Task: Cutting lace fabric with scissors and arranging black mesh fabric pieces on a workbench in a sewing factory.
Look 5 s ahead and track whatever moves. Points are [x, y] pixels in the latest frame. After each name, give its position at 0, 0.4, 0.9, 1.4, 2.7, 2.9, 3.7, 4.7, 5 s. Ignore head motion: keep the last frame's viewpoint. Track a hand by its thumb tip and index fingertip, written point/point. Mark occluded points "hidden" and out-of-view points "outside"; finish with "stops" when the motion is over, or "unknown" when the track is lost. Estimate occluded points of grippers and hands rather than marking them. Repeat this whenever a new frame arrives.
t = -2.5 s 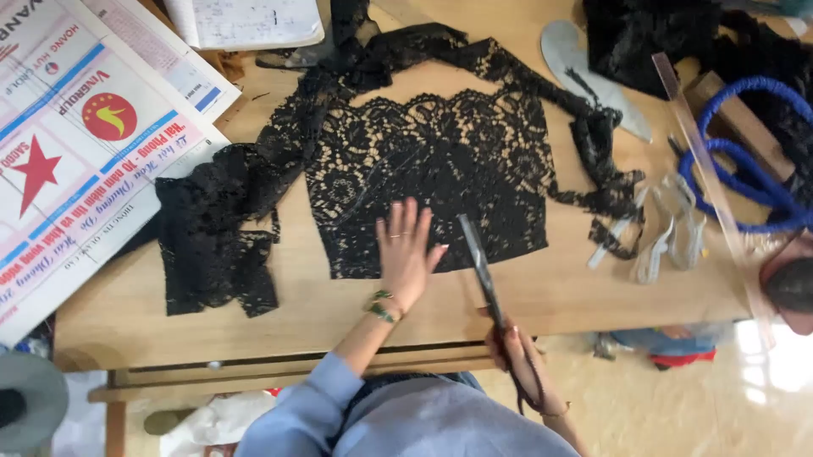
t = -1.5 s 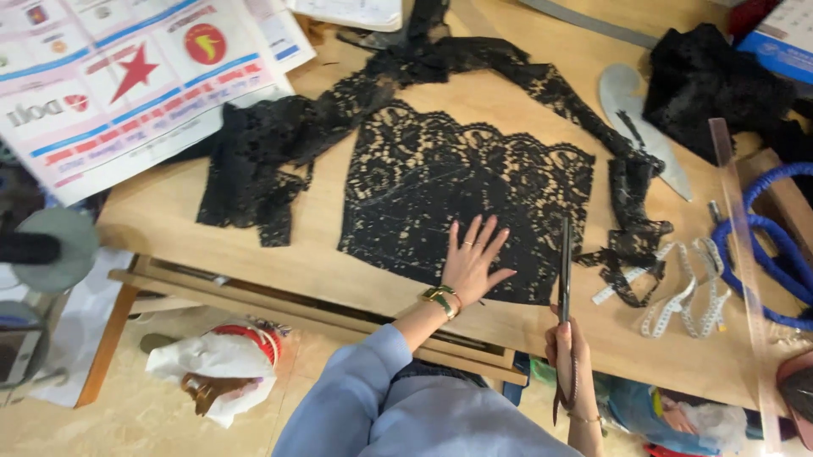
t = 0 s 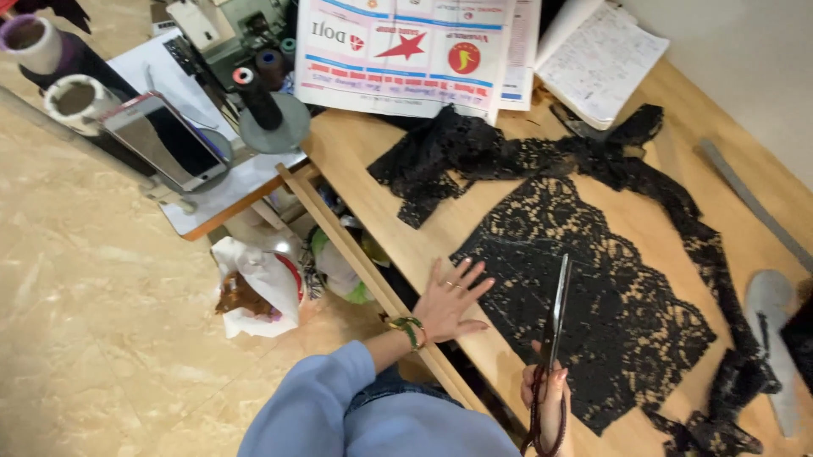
large tailor's scissors: [551, 355] [588, 373] [626, 407] outside outside outside outside outside outside
wooden pull-out drawer: [381, 292] [410, 307] [427, 318] hidden hidden hidden hidden hidden hidden
left hand: [489, 328]/[493, 279] [434, 301]/[393, 282] [444, 317]/[460, 303] [614, 435]/[618, 387] [619, 446]/[620, 414] [619, 446]/[620, 413] [617, 443]/[619, 411] [578, 404]/[577, 380] [577, 404]/[578, 379]
right hand: [563, 367]/[535, 342] [604, 382]/[568, 356] [648, 426]/[601, 391] outside outside outside outside outside outside/[632, 451]

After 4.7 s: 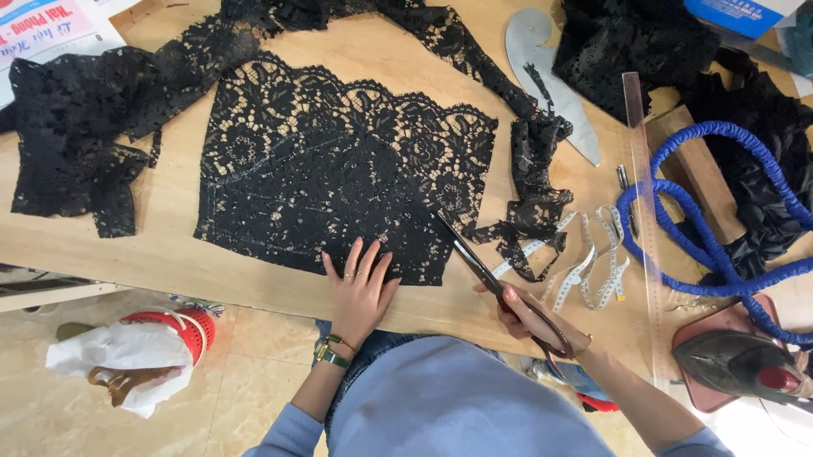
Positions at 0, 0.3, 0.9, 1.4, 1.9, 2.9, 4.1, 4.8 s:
large tailor's scissors: [495, 286] [479, 278] [465, 278] [450, 262] [443, 247] [455, 217] [452, 185] [447, 174]
left hand: [400, 278]/[391, 256] [400, 278]/[393, 254] [397, 277]/[390, 253] [396, 280]/[388, 255] [395, 279]/[387, 254] [410, 266]/[391, 234] [412, 238]/[385, 200] [407, 247]/[384, 204]
right hand: [507, 282]/[478, 291] [486, 278]/[459, 284] [471, 272]/[450, 287] [454, 253]/[448, 280] [445, 241]/[437, 269] [453, 210]/[451, 239] [452, 173]/[451, 204] [440, 164]/[457, 203]

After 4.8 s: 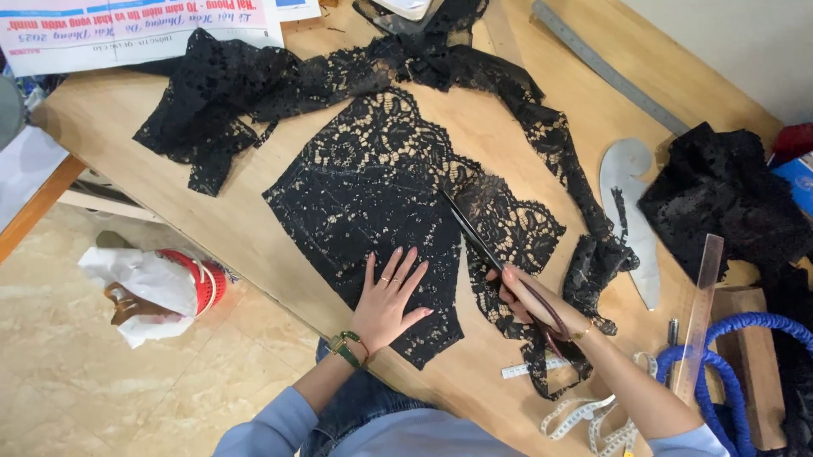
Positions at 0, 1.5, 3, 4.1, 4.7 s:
large tailor's scissors: [499, 264] [486, 248] [469, 203] [461, 181] [455, 176]
left hand: [432, 310]/[428, 263] [408, 318]/[415, 272] [365, 218]/[355, 177] [360, 205]/[350, 163] [360, 205]/[350, 163]
right hand: [497, 254]/[497, 294] [486, 245]/[490, 271] [474, 199]/[468, 224] [461, 180]/[464, 203] [449, 175]/[466, 189]

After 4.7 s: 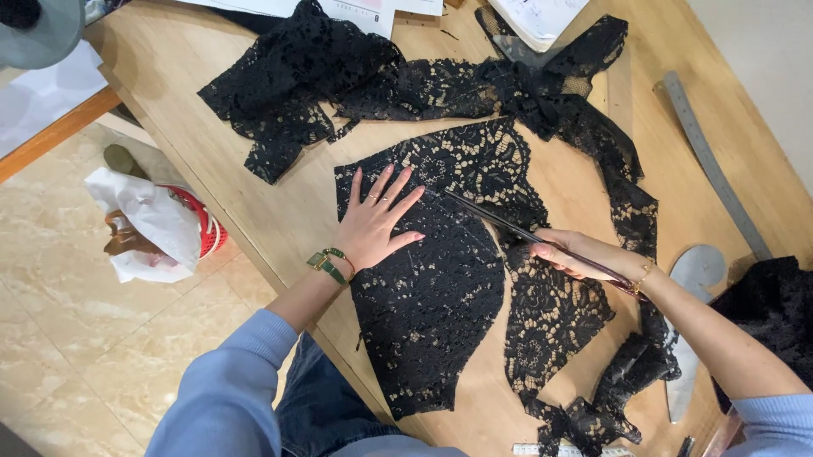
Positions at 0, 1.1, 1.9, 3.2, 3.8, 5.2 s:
large tailor's scissors: [536, 240] [508, 227] [487, 226] [455, 234] [452, 233] [492, 262]
left hand: [422, 235]/[425, 188] [423, 235]/[409, 176] unknown
right hand: [532, 240]/[540, 255] [508, 230]/[506, 248] [485, 227]/[485, 247] [455, 233]/[450, 256] [451, 233]/[449, 254] [503, 266]/[478, 286]

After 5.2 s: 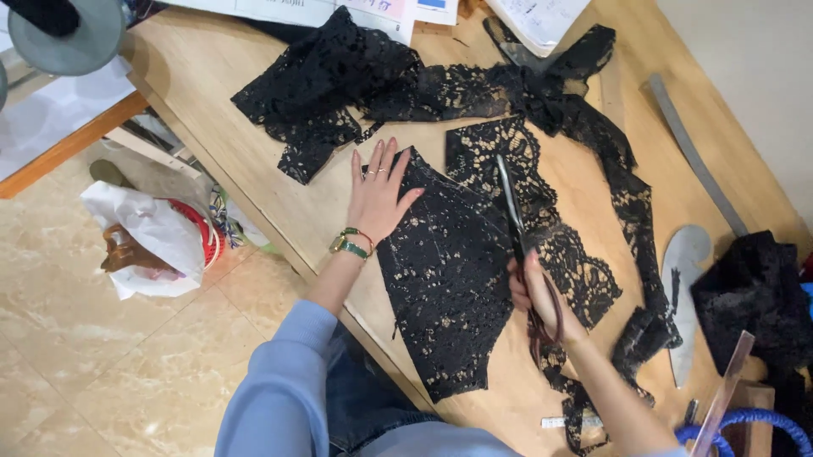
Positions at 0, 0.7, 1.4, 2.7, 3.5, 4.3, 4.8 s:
large tailor's scissors: [520, 248] [620, 272] [613, 273] [618, 280] stops
black lace sleeve panel: [440, 269] [459, 278] [466, 278] [480, 309] stops
scalloped black lace offcut: [540, 222] [621, 210] [593, 203] stops
white measuring tape: [572, 423] [572, 423] [572, 423] [572, 423] [663, 432] [657, 456] [657, 456]
left hand: [425, 187]/[409, 151] [471, 262]/[460, 221] [411, 232]/[404, 191] [480, 342]/[507, 310] [499, 358]/[520, 322] [471, 362]/[498, 328] [400, 275]/[405, 237]
right hand: [532, 249]/[506, 271] [598, 281]/[629, 275] [598, 295]/[628, 276] outside outside [624, 443]/[635, 451] [621, 435]/[626, 449]

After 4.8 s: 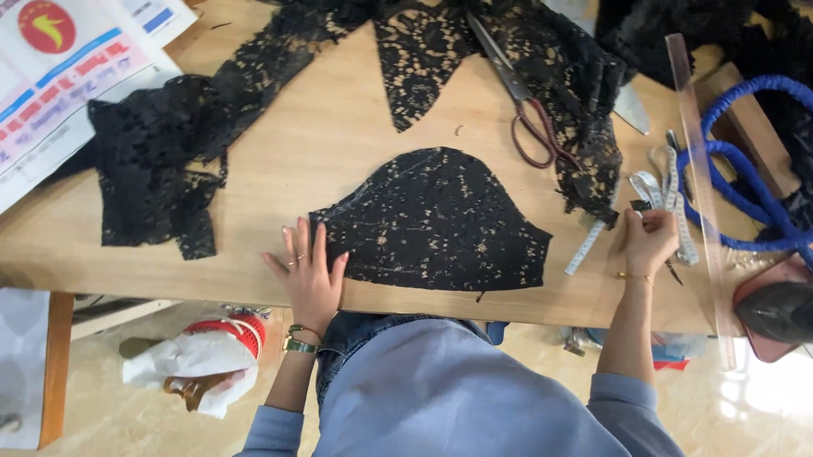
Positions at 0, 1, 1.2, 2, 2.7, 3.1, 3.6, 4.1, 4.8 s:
black lace sleeve panel: [432, 226] [432, 226] [432, 226] [432, 226] [464, 219] [463, 218] [458, 220] [431, 213] [383, 209]
white tailor's chalk: [636, 215] [391, 190] [375, 196] [489, 223] [412, 216] [420, 207] [503, 228] [501, 230] [527, 217]
left hand: [346, 254]/[323, 224] [382, 259]/[357, 221] [381, 258]/[357, 220] [355, 223]/[345, 222] [409, 236]/[404, 213] [411, 238]/[405, 213] [445, 283]/[439, 246] [329, 214]/[312, 209] [395, 217]/[387, 178]
right hand: [632, 209]/[642, 218] [392, 193]/[396, 195] [377, 200]/[376, 201] [488, 222]/[492, 218] [417, 219]/[414, 220] [421, 214]/[420, 213] [508, 229]/[509, 223] [504, 229]/[507, 222] [553, 158]/[558, 140]

